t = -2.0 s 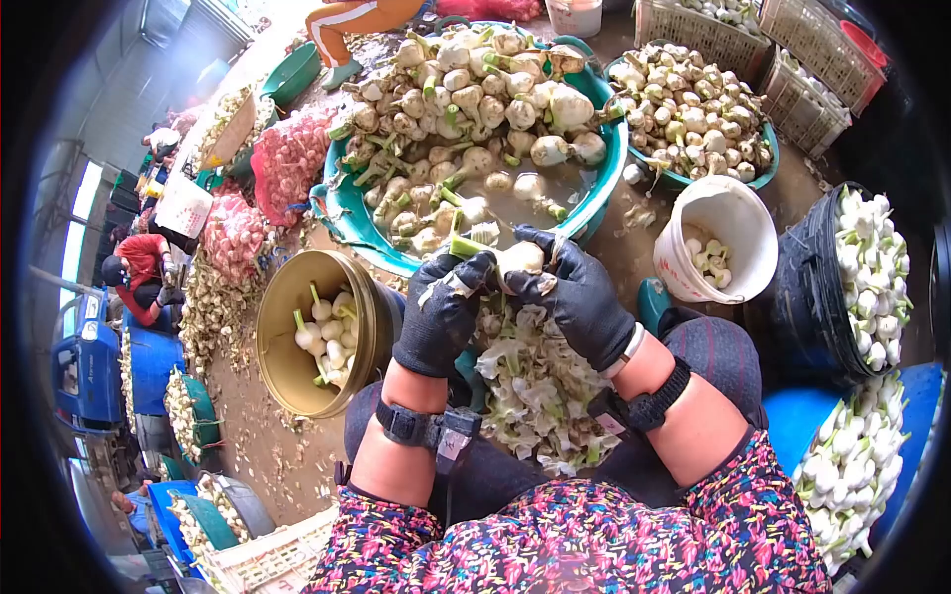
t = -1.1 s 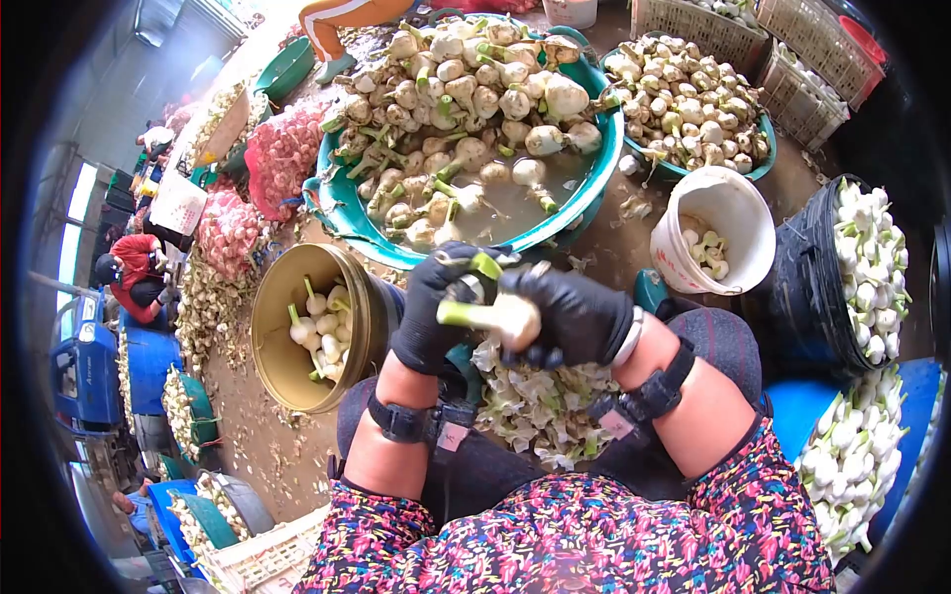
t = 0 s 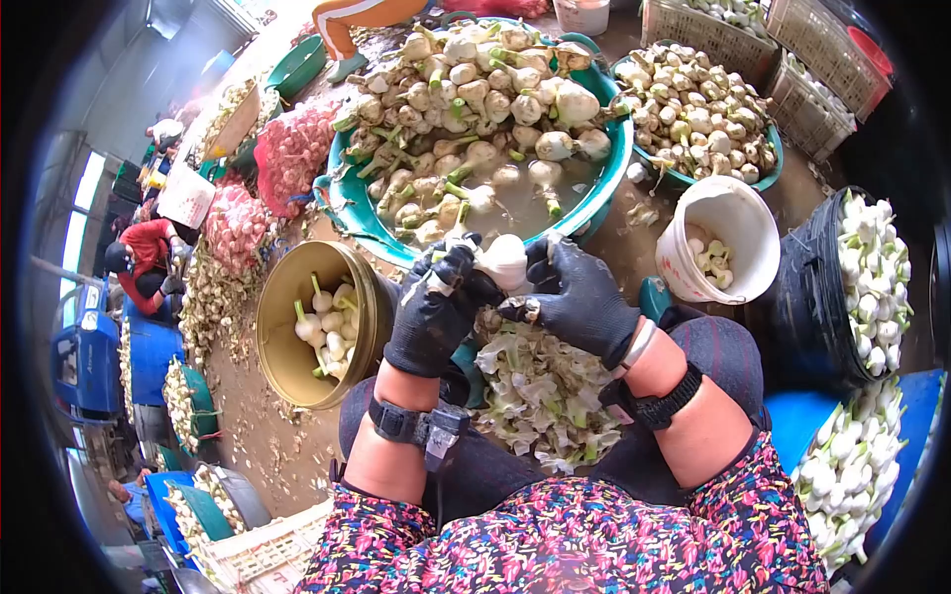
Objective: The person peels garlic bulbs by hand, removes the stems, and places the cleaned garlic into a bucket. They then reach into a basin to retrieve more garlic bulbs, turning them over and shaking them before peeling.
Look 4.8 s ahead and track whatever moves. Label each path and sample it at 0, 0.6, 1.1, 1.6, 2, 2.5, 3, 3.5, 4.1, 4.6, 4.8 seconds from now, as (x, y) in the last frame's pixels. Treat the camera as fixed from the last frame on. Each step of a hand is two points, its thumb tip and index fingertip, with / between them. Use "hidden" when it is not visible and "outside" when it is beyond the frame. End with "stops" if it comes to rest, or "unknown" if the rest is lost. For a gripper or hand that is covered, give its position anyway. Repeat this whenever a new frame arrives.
garlic bulb with green stem: hidden (459, 237) (469, 219) (518, 257) (531, 250) (527, 260) (520, 287) (526, 278) (491, 248) (360, 248) hidden
left hand: (487, 274)/(476, 252) (349, 253)/(358, 233) (464, 216)/(461, 214) (495, 267)/(501, 258) (497, 273)/(501, 245) (490, 272)/(505, 261) (490, 271)/(496, 249) (494, 282)/(504, 258) (458, 258)/(462, 235) (339, 254)/(337, 234) (315, 264)/(315, 253)
right hand: (526, 291)/(533, 274) (537, 325)/(521, 307) (538, 293)/(537, 259) (503, 285)/(518, 227) (516, 271)/(532, 229) (557, 220)/(514, 253) (528, 263)/(508, 297) (518, 269)/(514, 242) (531, 313)/(537, 276) (543, 315)/(538, 308) (535, 328)/(538, 312)

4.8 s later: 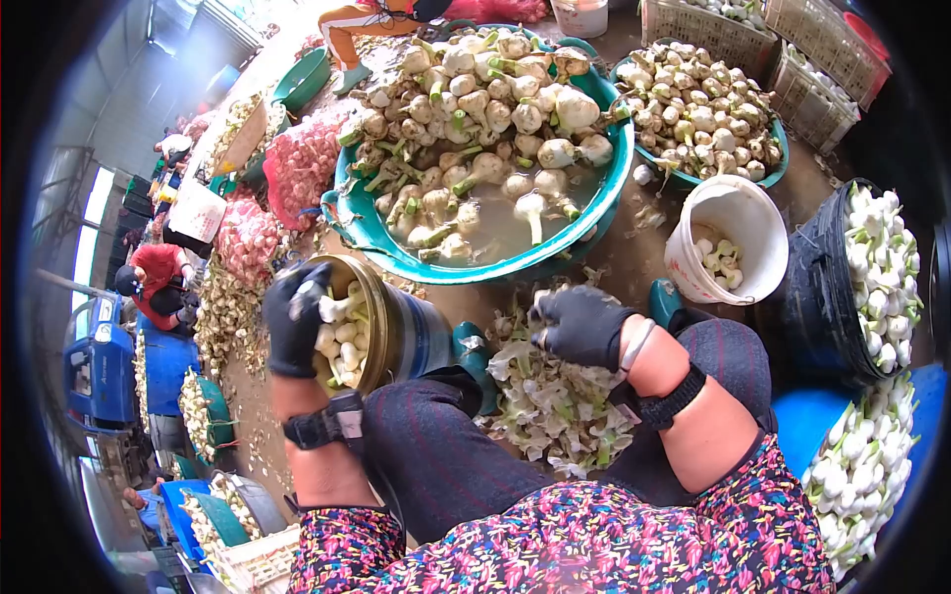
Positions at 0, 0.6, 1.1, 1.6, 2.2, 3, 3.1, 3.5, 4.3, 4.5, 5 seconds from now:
garlic bulb with green stem: (455, 248) (466, 239) (511, 276) (522, 274) (538, 260) (525, 299) (517, 345) (530, 285) (498, 308) (522, 285) (496, 282)
left hand: (324, 281)/(324, 270) (445, 240)/(446, 235) (484, 284)/(491, 264) (490, 275)/(494, 247) (494, 290)/(503, 270) (488, 291)/(495, 271) (490, 288)/(500, 272) (483, 304)/(494, 274) (460, 270)/(473, 252) (466, 277)/(472, 247) (473, 296)/(475, 283)
right hand: (539, 337)/(543, 321) (527, 311)/(523, 259) (505, 306)/(507, 247) (516, 309)/(519, 246) (531, 281)/(534, 236) (533, 262)/(504, 283) (510, 301)/(498, 337) (548, 260)/(513, 268) (514, 301)/(510, 282) (530, 255)/(520, 256) (547, 381)/(534, 365)

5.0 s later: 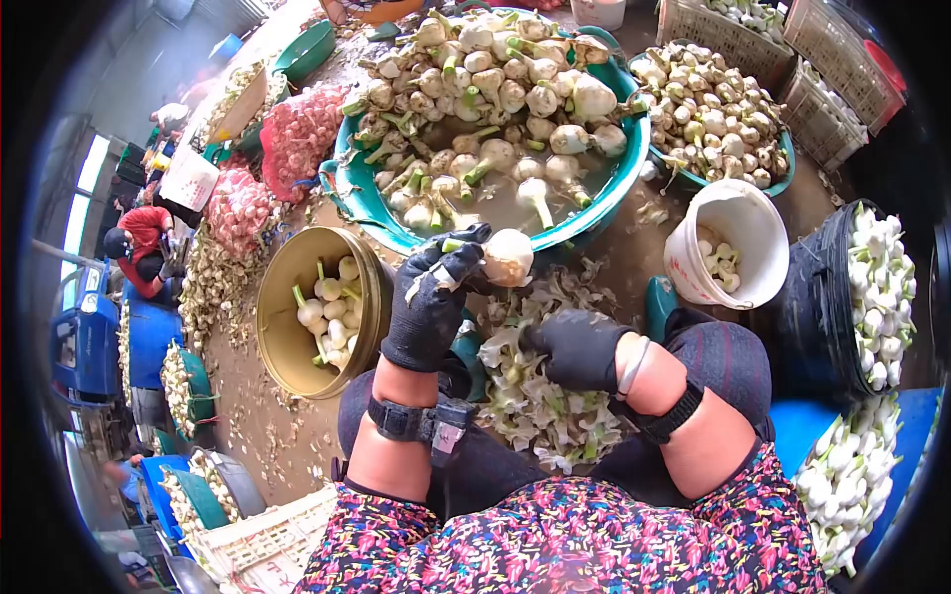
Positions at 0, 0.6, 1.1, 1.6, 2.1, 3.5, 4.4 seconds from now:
garlic bulb with green stem: (507, 257) (516, 240) (504, 261) (502, 254) (541, 247) (471, 236) (527, 300)
left hand: (481, 269)/(484, 257) (494, 249)/(496, 227) (480, 253)/(489, 244) (472, 260)/(485, 233) (497, 264)/(506, 235) (451, 258)/(459, 238) (511, 298)/(518, 277)
right hand: (548, 366)/(535, 347) (529, 281)/(531, 267) (519, 279)/(526, 255) (522, 283)/(530, 239) (529, 270)/(533, 216) (534, 335)/(525, 324) (553, 307)/(550, 292)

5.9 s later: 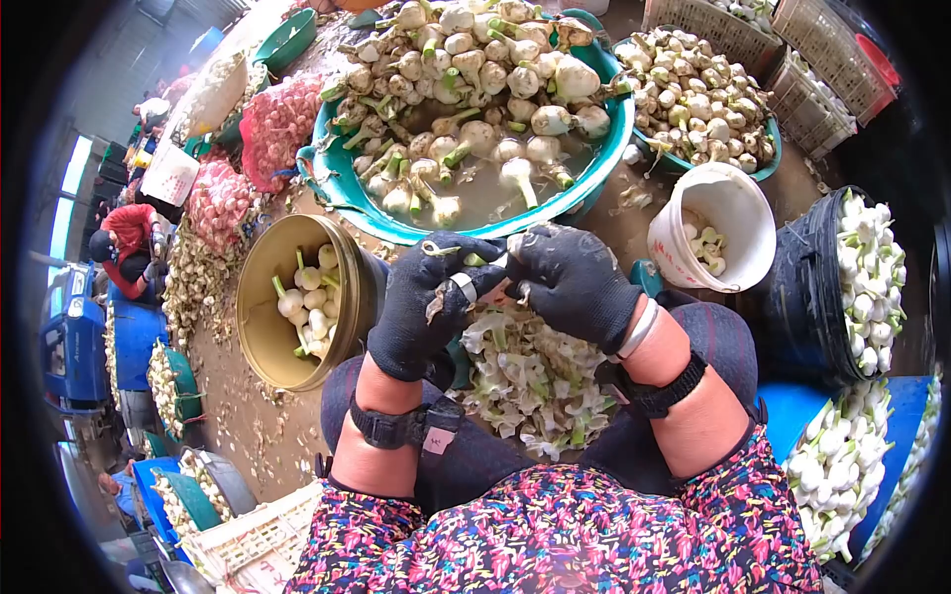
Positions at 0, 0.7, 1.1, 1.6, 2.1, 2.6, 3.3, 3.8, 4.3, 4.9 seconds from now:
garlic bulb with green stem: (496, 285) (494, 250) (447, 216) (499, 212) (442, 198) (476, 217) (508, 207) (518, 221) (290, 272) hidden
left hand: (491, 275)/(492, 255) (462, 258)/(470, 238) (411, 234)/(426, 216) (491, 244)/(481, 222) (404, 222)/(419, 189) (439, 229)/(460, 204) (479, 234)/(504, 206) (486, 260)/(516, 234) (280, 247)/(283, 233) (539, 195)/(542, 192)
right hand: (519, 285)/(517, 273) (521, 264)/(515, 238) (549, 224)/(553, 228) (519, 227)/(532, 230) (571, 205)/(582, 212) (576, 189)/(570, 177) (528, 228)/(535, 198) (572, 188)/(577, 180) (564, 222)/(566, 223) (609, 184)/(607, 169)

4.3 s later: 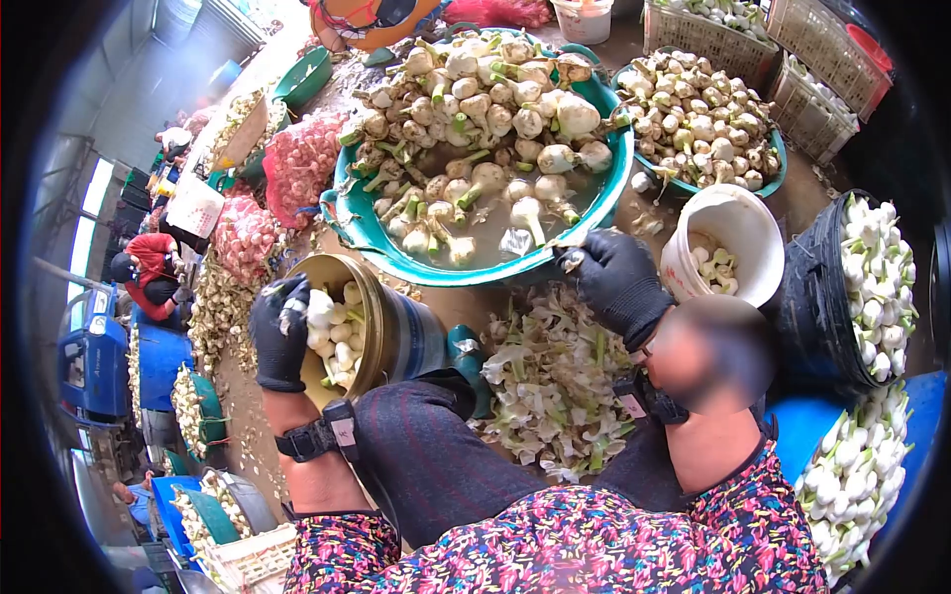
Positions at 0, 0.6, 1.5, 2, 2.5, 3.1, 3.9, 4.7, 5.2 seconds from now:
garlic bulb with green stem: (525, 212) (523, 229) (518, 262) (522, 265) (518, 345) (494, 276) (394, 245) hidden hidden
garlic bulb with green stem: (461, 249) (461, 249) (461, 249) (461, 249) (461, 249) (461, 249) (461, 249) (478, 225) (507, 262)
left hand: (308, 287)/(310, 274) (546, 233)/(550, 229) (493, 273)/(494, 244) (480, 276)/(494, 258) (500, 297)/(500, 265) (455, 281)/(471, 277) (358, 272)/(366, 249) (462, 246)/(466, 234) (465, 271)/(483, 253)
right hand: (565, 260)/(568, 260) (604, 222)/(603, 208) (504, 289)/(521, 226) (507, 287)/(519, 231) (514, 297)/(496, 321) (520, 329)/(512, 315) (549, 320)/(547, 312) (535, 283)/(529, 224) (509, 282)/(516, 233)

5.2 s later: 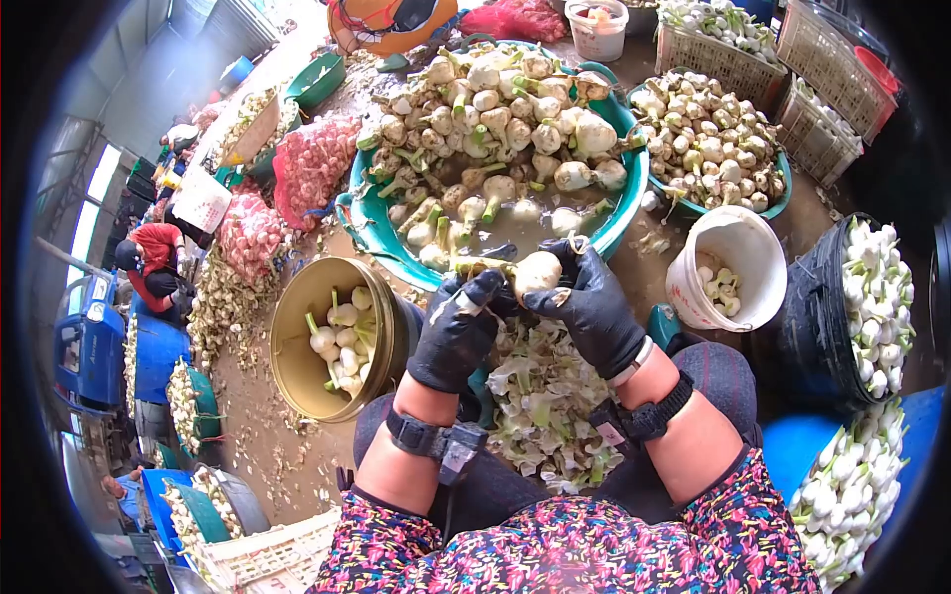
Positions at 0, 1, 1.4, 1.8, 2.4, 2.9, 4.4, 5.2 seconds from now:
garlic bulb with green stem: (536, 275) (537, 295) (557, 302) (548, 316) (478, 277) hidden hidden hidden
garlic bulb with green stem: hidden hidden hidden hidden hidden hidden (534, 280) (547, 319)
left hand: (489, 282)/(506, 265) (497, 292)/(507, 272) (505, 303)/(514, 294) (520, 308)/(523, 299) (453, 288)/(456, 259) (398, 295)/(405, 277) (504, 284)/(514, 272) (515, 308)/(519, 282)
right hand: (532, 294)/(540, 247) (549, 265)/(529, 268) (568, 269)/(534, 285) (549, 293)/(528, 290) (563, 369)/(559, 360) (546, 359)/(551, 340) (517, 306)/(527, 253) (545, 301)/(533, 298)

